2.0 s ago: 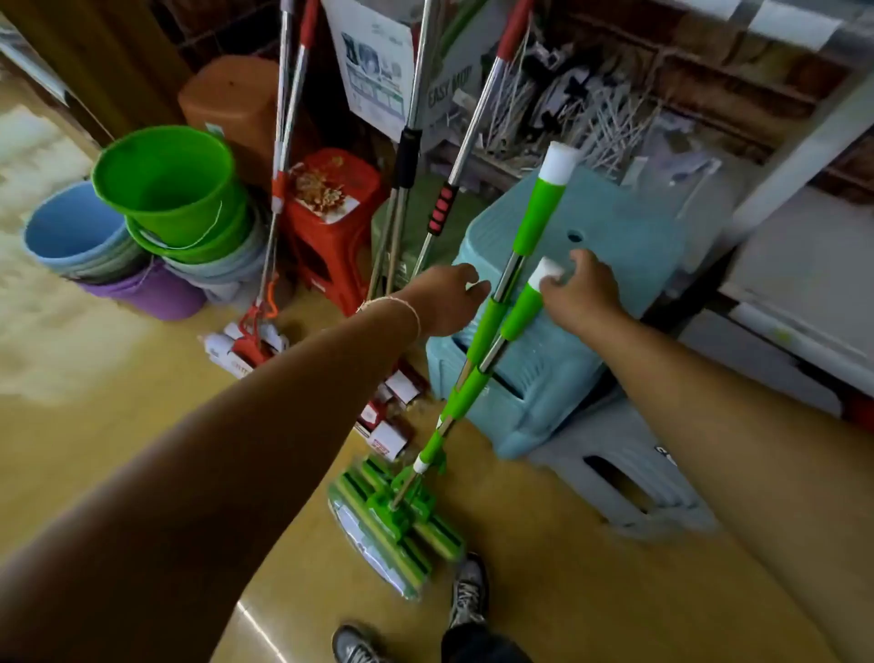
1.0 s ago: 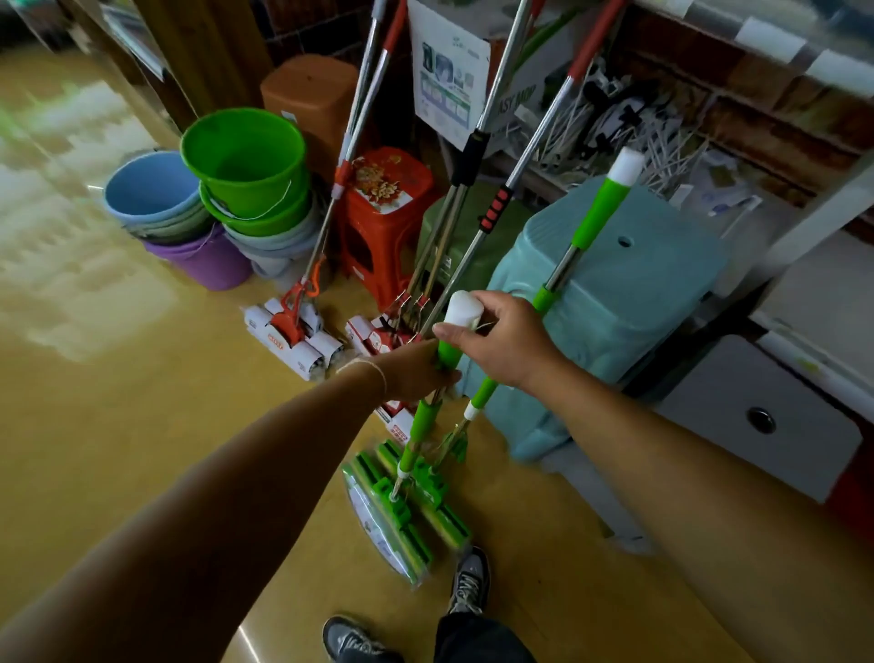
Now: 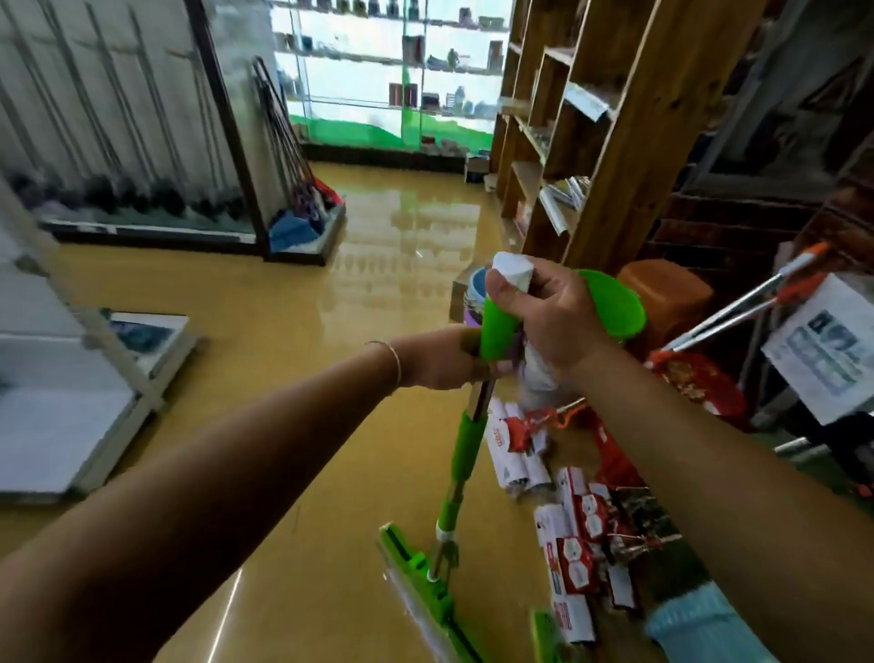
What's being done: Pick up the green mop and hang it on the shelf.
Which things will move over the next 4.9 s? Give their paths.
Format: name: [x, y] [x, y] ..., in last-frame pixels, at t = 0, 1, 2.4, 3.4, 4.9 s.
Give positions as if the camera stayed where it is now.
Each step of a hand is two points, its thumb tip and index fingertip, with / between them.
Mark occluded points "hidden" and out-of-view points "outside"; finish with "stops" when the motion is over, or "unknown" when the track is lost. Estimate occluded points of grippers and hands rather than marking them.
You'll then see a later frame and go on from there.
green sponge mop: [467, 448] [408, 218] [308, 113] [243, 82] [122, 48]
left hand: [510, 365]/[506, 370] [418, 160]/[411, 164] [317, 58]/[317, 66] [245, 46]/[239, 56] [105, 25]/[105, 29]
right hand: [488, 281]/[486, 283] [398, 93]/[402, 106] [301, 25]/[301, 26] [223, 23]/[222, 25] outside

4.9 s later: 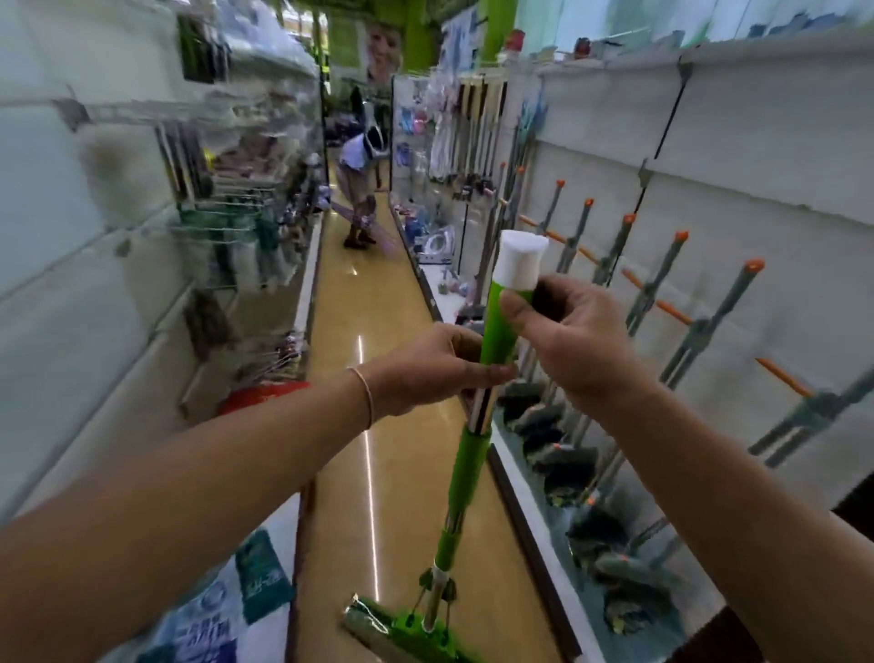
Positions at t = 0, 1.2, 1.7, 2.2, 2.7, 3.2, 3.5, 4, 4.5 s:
green sponge mop: [467, 469] [208, 338] [127, 263] [12, 154] outside outside outside outside outside
left hand: [507, 373]/[509, 374] [191, 206]/[187, 224] [36, 146]/[16, 156] outside outside unknown
right hand: [500, 297]/[500, 290] [117, 156]/[152, 154] outside outside unknown

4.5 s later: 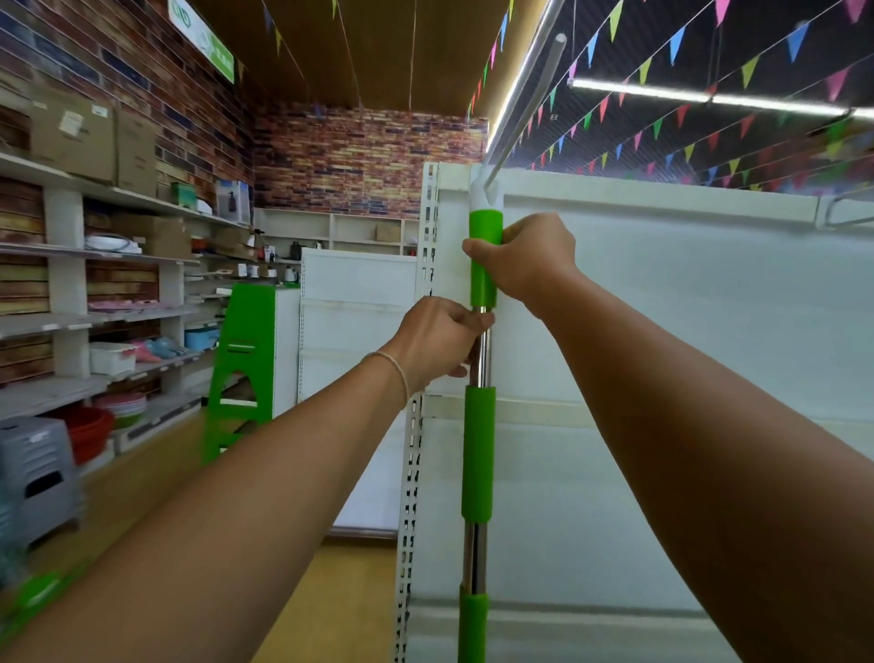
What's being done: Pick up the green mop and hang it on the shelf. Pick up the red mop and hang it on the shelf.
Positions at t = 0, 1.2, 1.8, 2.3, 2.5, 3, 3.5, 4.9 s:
green sponge mop: [478, 458] [397, 552] hidden hidden hidden hidden hidden hidden
left hand: [489, 313]/[483, 339] [5, 558]/[26, 539] outside outside outside outside outside outside
right hand: [463, 236]/[495, 254] [59, 534]/[78, 479] outside outside outside outside outside [15, 350]/[20, 345]

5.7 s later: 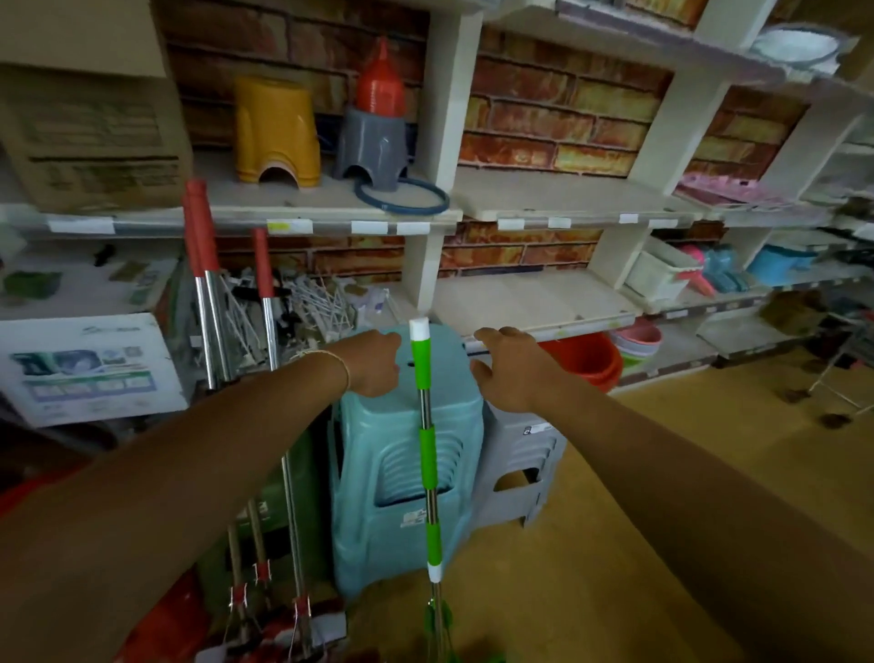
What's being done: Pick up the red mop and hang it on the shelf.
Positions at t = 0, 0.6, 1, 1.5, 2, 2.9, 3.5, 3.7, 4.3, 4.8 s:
green sponge mop: [429, 458] [429, 458] [425, 465] [437, 511] [452, 556] [485, 607] outside outside hidden hidden
left hand: [400, 363]/[394, 344] [414, 375]/[396, 350] [413, 393]/[393, 378] [448, 425]/[426, 410] [483, 477]/[465, 488] [553, 571]/[535, 571] outside outside unknown
right hand: [474, 362]/[482, 333] [434, 345]/[422, 313] [422, 343]/[413, 326] [433, 379]/[428, 365] [456, 441]/[449, 411] [537, 549]/[532, 520] outside outside unknown

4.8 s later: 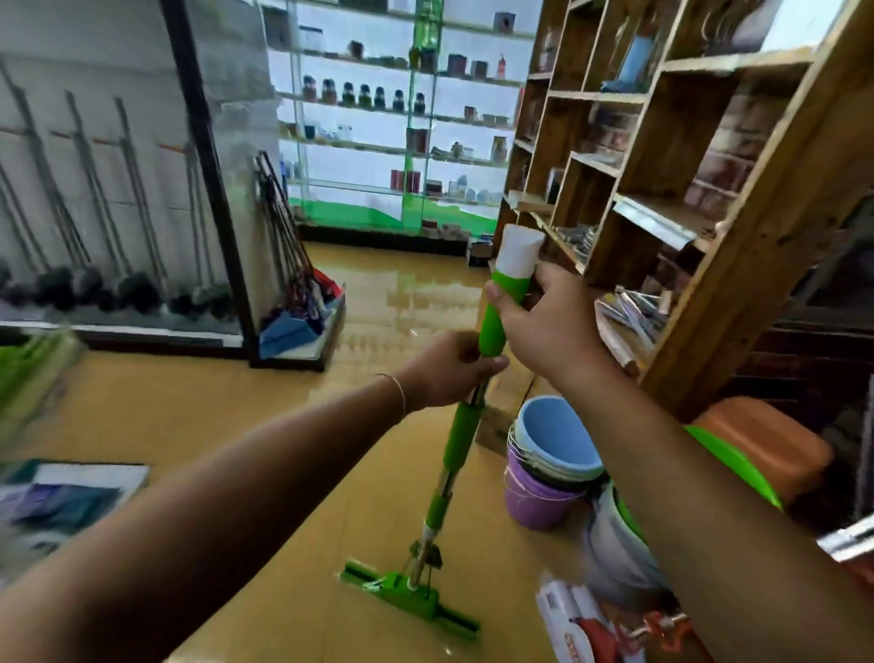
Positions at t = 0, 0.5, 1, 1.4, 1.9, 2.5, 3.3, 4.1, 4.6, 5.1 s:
green sponge mop: [460, 437] [396, 354] [364, 311] [334, 277] [298, 248] [262, 219] [169, 209] [91, 183] [67, 150] [24, 99]
left hand: [504, 359]/[496, 367] [425, 276]/[420, 283] [376, 239]/[370, 246] [338, 209]/[335, 218] [300, 188]/[301, 193] [263, 165]/[260, 171] [156, 154]/[155, 163] [46, 146]/[47, 152] outside outside
right hand: [486, 283]/[499, 283] [405, 222]/[413, 219] [356, 193]/[360, 193] [317, 171]/[321, 172] [284, 157]/[286, 154] [245, 134]/[247, 133] [129, 125]/[129, 122] [18, 107]/[15, 106] outside outside

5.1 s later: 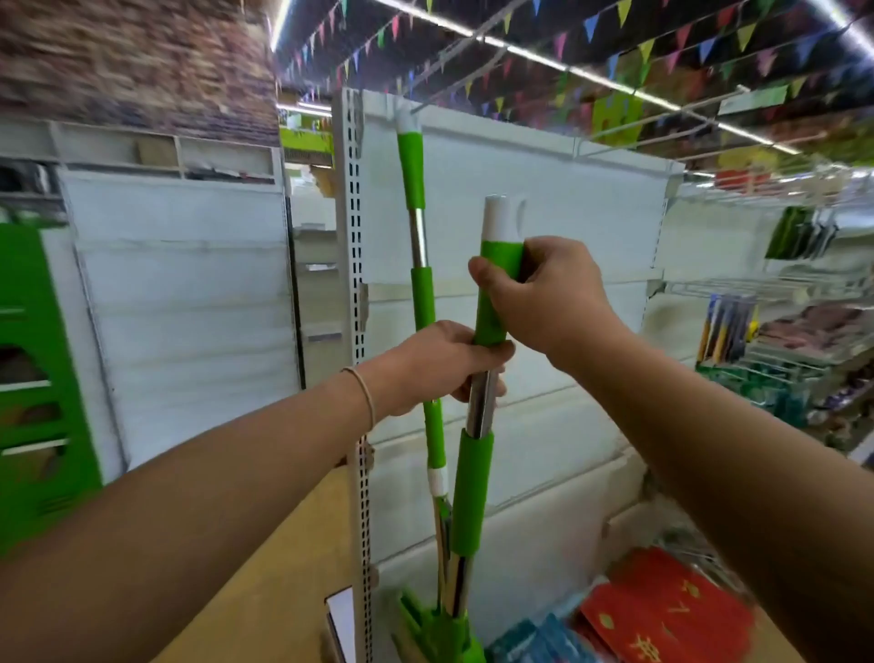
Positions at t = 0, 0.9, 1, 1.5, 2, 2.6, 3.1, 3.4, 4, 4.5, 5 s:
green sponge mop: [471, 492] [540, 299] [539, 296] [495, 304] [460, 298] [458, 302] [425, 307] [425, 307] hidden hidden hidden
left hand: [510, 347]/[502, 369] [505, 177]/[503, 202] [502, 177]/[502, 201] [466, 195]/[462, 228] [433, 214]/[425, 245] [424, 234]/[421, 257] [339, 279]/[316, 263] [216, 320]/[198, 292] outside outside outside
right hand: [472, 256]/[492, 273] [483, 74]/[501, 110] [483, 74]/[501, 102] [436, 127]/[456, 152] [401, 147]/[426, 157] [401, 147]/[426, 163] [392, 230]/[389, 213] [281, 256]/[284, 240] outside outside outside

